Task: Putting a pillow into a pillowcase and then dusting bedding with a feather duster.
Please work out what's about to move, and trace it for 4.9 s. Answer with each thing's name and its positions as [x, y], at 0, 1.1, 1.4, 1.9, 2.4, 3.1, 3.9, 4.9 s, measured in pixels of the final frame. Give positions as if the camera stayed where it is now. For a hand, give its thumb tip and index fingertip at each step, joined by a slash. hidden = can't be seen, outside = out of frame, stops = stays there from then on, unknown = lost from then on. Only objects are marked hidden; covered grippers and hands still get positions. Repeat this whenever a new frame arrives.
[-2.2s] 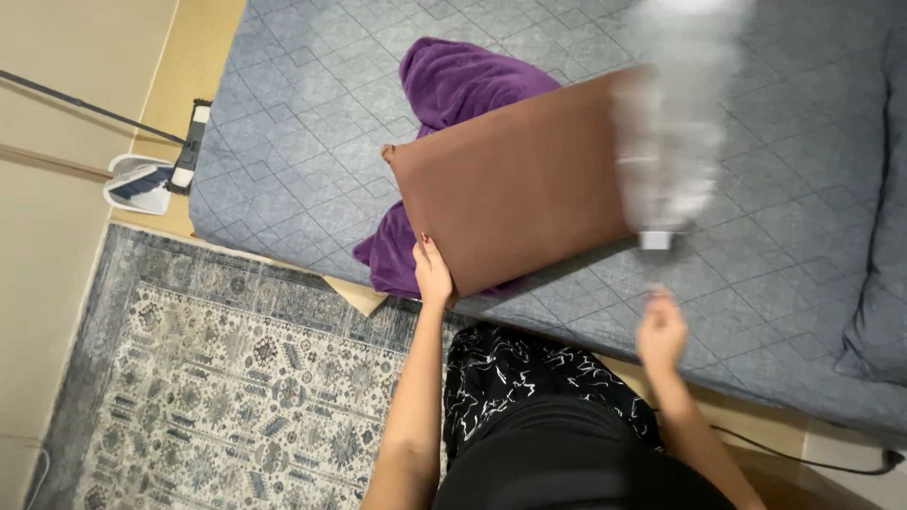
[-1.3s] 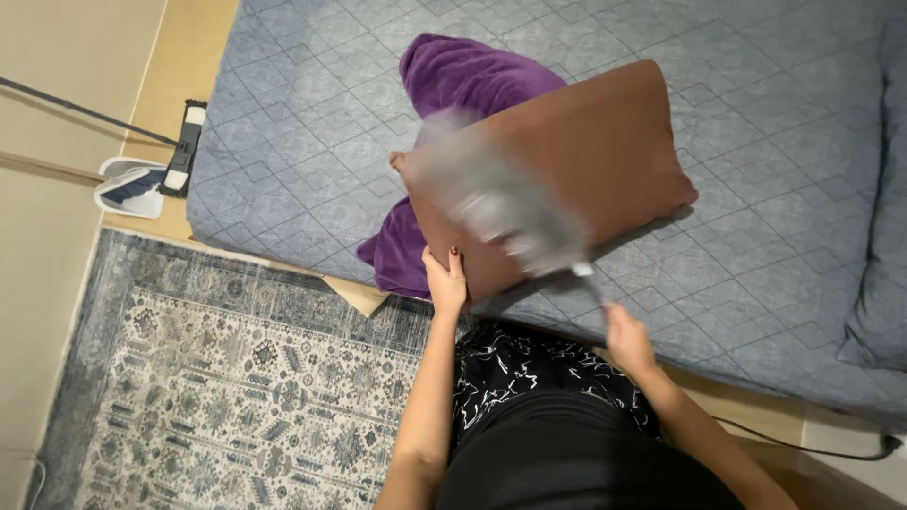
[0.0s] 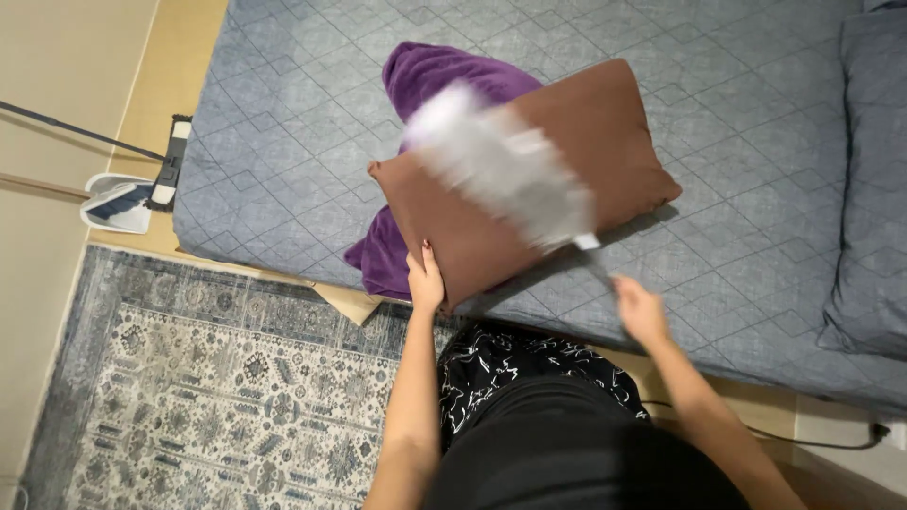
brown pillow: [527, 181] [537, 179] [516, 186] [514, 178] [515, 174] [559, 166] [519, 191] [497, 195]
white feather duster: [524, 187] [440, 217] [592, 164] [508, 236] [706, 166] [836, 180] [468, 255] [645, 169]
left hand: [426, 246]/[418, 243] [428, 260]/[425, 250] [418, 253]/[415, 247] [412, 251]/[408, 246] [454, 230]/[420, 217] [451, 191]/[478, 151] [417, 259]/[410, 252] [408, 248]/[408, 250]
right hand: [619, 286]/[612, 275] [556, 296]/[554, 285] [623, 289]/[620, 284] [602, 328]/[597, 319] [654, 288]/[647, 281] [724, 291]/[716, 278] [574, 312]/[570, 307] [640, 301]/[636, 296]

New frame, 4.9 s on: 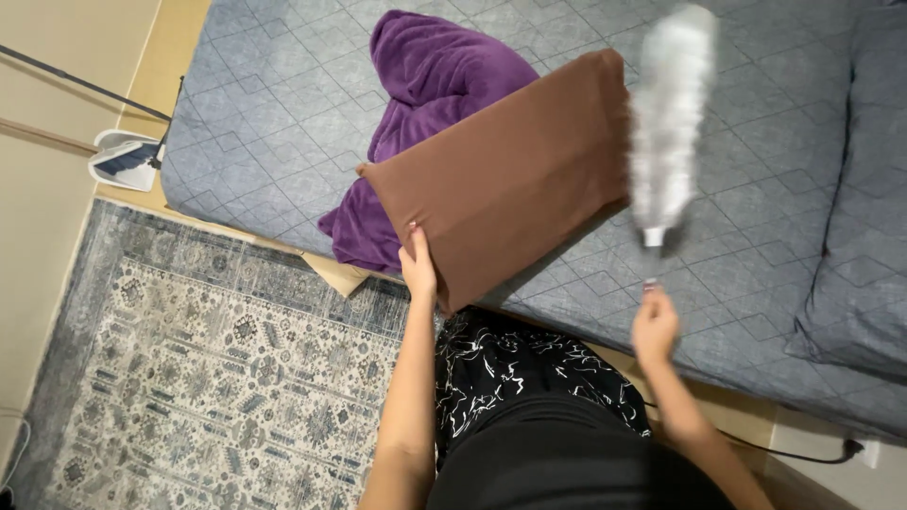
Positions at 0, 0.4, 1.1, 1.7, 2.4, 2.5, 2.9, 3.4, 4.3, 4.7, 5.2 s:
brown pillow: [507, 177] [503, 174] [496, 177] [505, 180] [498, 180] [503, 179] [512, 176] [502, 176] [510, 187] [495, 188] [487, 200]
white feather duster: [663, 156] [654, 170] [575, 155] [532, 175] [633, 139] [646, 143] [485, 243] [657, 169] [427, 247] [614, 170] [563, 191]
left hand: [414, 227]/[414, 230] [409, 230]/[415, 236] [401, 236]/[406, 237] [406, 236]/[416, 251] [398, 207]/[389, 220] [396, 206]/[392, 219] [392, 185]/[384, 208] [402, 241]/[406, 240] [406, 268]/[423, 274] [404, 267]/[416, 273] [396, 257]/[394, 254]
right hand: [648, 292]/[644, 287] [656, 289]/[650, 287] [612, 275]/[607, 273] [616, 269]/[612, 264] [628, 260]/[624, 261] [632, 258]/[627, 264] [579, 317]/[579, 316] [617, 299]/[606, 302] [559, 315]/[555, 307] [609, 295]/[603, 293] [603, 310]/[597, 307]

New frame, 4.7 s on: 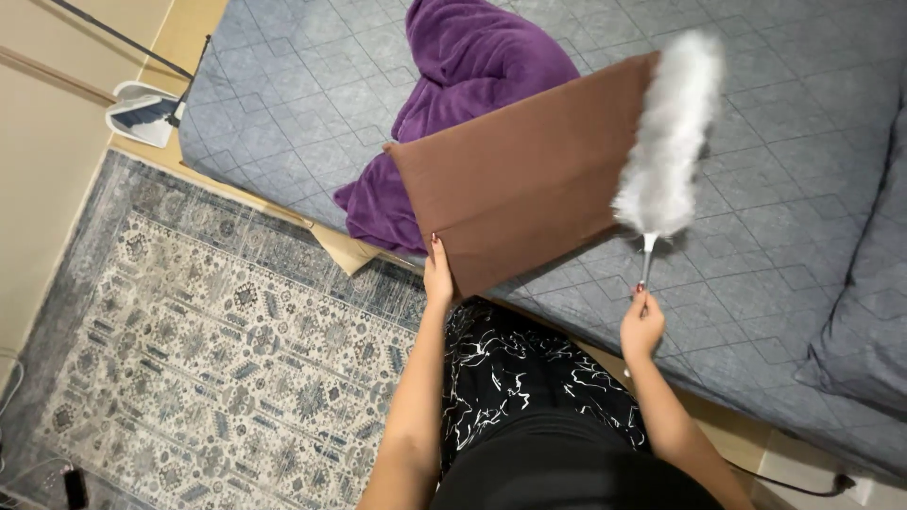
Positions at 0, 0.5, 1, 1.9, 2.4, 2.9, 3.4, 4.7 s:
brown pillow: [536, 170] [526, 181] [529, 173] [526, 178] [545, 183] [726, 193] [704, 250] [897, 185]
white feather duster: [663, 164] [606, 181] [465, 261] [697, 180] [689, 218] [673, 216] stops
left hand: [434, 239]/[443, 248] [427, 228]/[424, 226] [423, 220]/[427, 238] [425, 221]/[422, 230] [473, 225]/[442, 206] [629, 307]/[655, 226] [586, 335]/[623, 285] [744, 206]/[736, 198]
right hand: [638, 292]/[632, 290] [631, 307]/[624, 303] [565, 333]/[566, 335] [667, 271]/[651, 291] [611, 313]/[616, 314] [854, 293]/[783, 217] [787, 384]/[766, 361] outside

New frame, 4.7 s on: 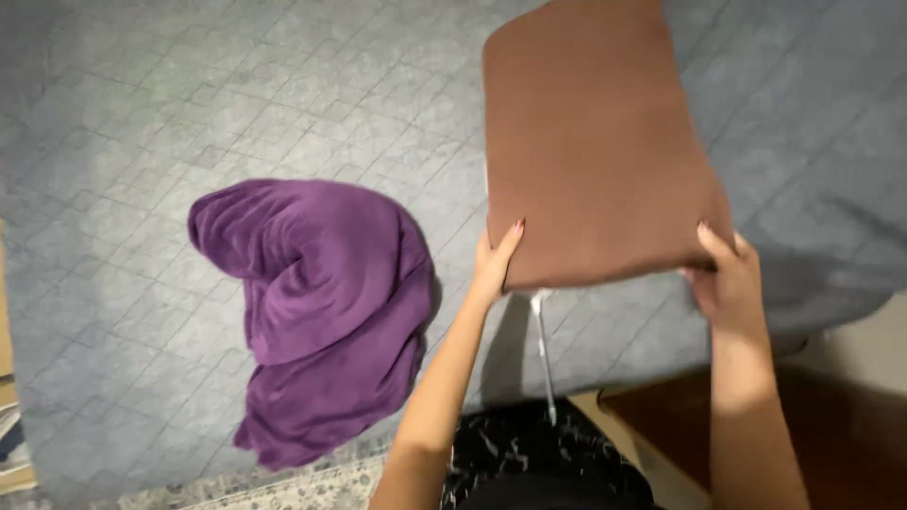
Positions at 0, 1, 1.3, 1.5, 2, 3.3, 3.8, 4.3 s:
brown pillow: [598, 142] [615, 108] [618, 107] [619, 111] [616, 103] [572, 211] [595, 207] [605, 136]
left hand: [518, 227]/[514, 216] [565, 195]/[553, 194] [561, 196]/[558, 192] [557, 200]/[555, 194] [543, 213]/[544, 207] unknown
right hand: [705, 230]/[699, 220] [657, 171]/[716, 149] [663, 172]/[707, 141] [661, 177]/[706, 150] [652, 180]/[684, 150] [665, 311]/[677, 291] [707, 284]/[705, 279] [698, 210]/[703, 193]

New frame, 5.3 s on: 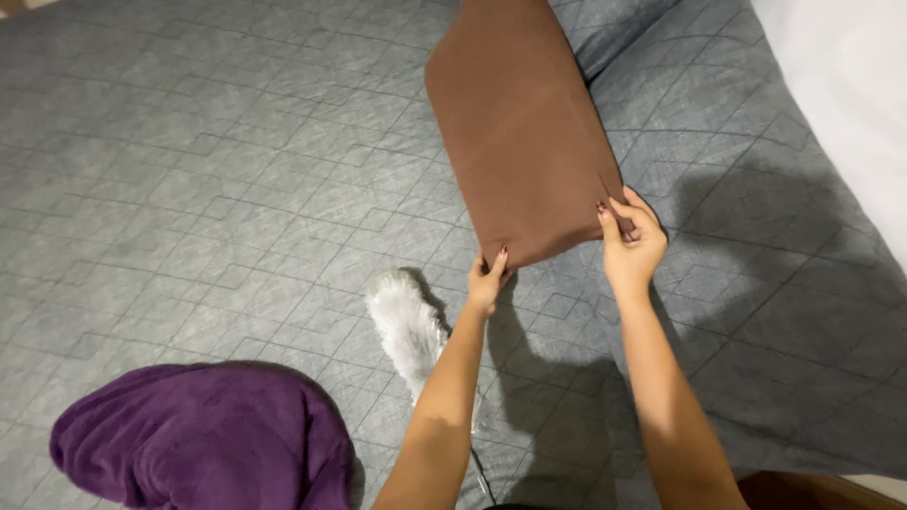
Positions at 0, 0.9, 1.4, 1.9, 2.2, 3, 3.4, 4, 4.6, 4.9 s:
brown pillow: [522, 127] [436, 133] stops
white feather duster: [425, 368] [404, 338] [382, 311] [466, 282] outside outside [308, 242] outside [182, 304] outside
purple fleece blanket: [220, 446] [220, 446] outside outside outside outside outside [313, 494] [367, 488] [367, 488]
left hand: [501, 253]/[499, 246] [303, 434]/[249, 438] [247, 455]/[204, 481] outside outside outside outside [358, 498]/[365, 476] outside outside
right hand: [605, 213]/[610, 206] [491, 438]/[498, 410] [501, 375]/[495, 354] [501, 373]/[494, 364] outside/[333, 506] outside [388, 307]/[383, 303] [178, 499]/[183, 490] [271, 355]/[274, 353] outside

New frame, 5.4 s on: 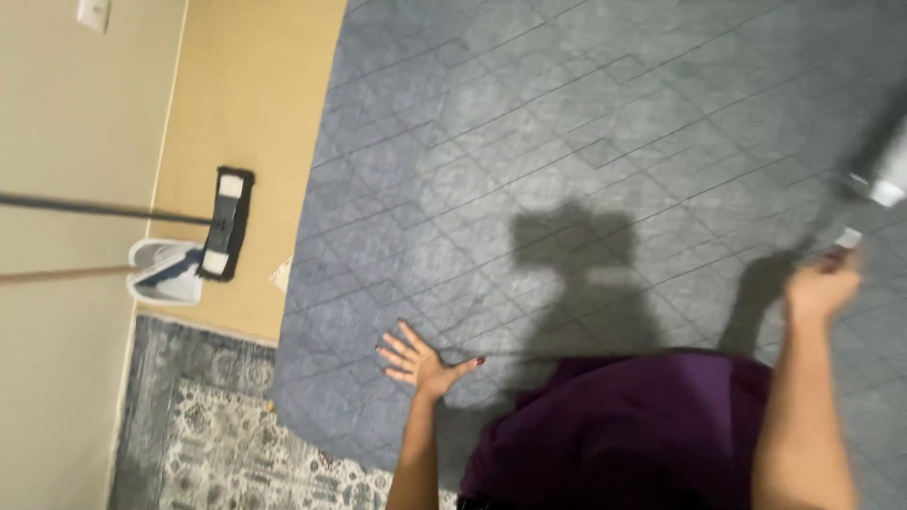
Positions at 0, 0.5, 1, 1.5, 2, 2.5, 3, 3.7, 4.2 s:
white feather duster: [890, 177] [382, 152] outside [439, 13] outside [470, 182] [652, 181] [581, 216] [478, 234]
left hand: [483, 365]/[396, 328] [474, 367]/[389, 339] [601, 267]/[522, 217] [621, 261]/[543, 206] [600, 258]/[521, 198] [500, 355]/[475, 321] [467, 357]/[422, 332] [461, 385]/[412, 363] [483, 348]/[489, 338]
right hand: [823, 256]/[819, 246] [483, 239]/[474, 227] [877, 170]/[876, 167] [530, 127]/[515, 114] [880, 245]/[875, 238] [534, 298]/[528, 291] [547, 281]/[565, 258] [534, 339]/[543, 312] [480, 392]/[486, 349]

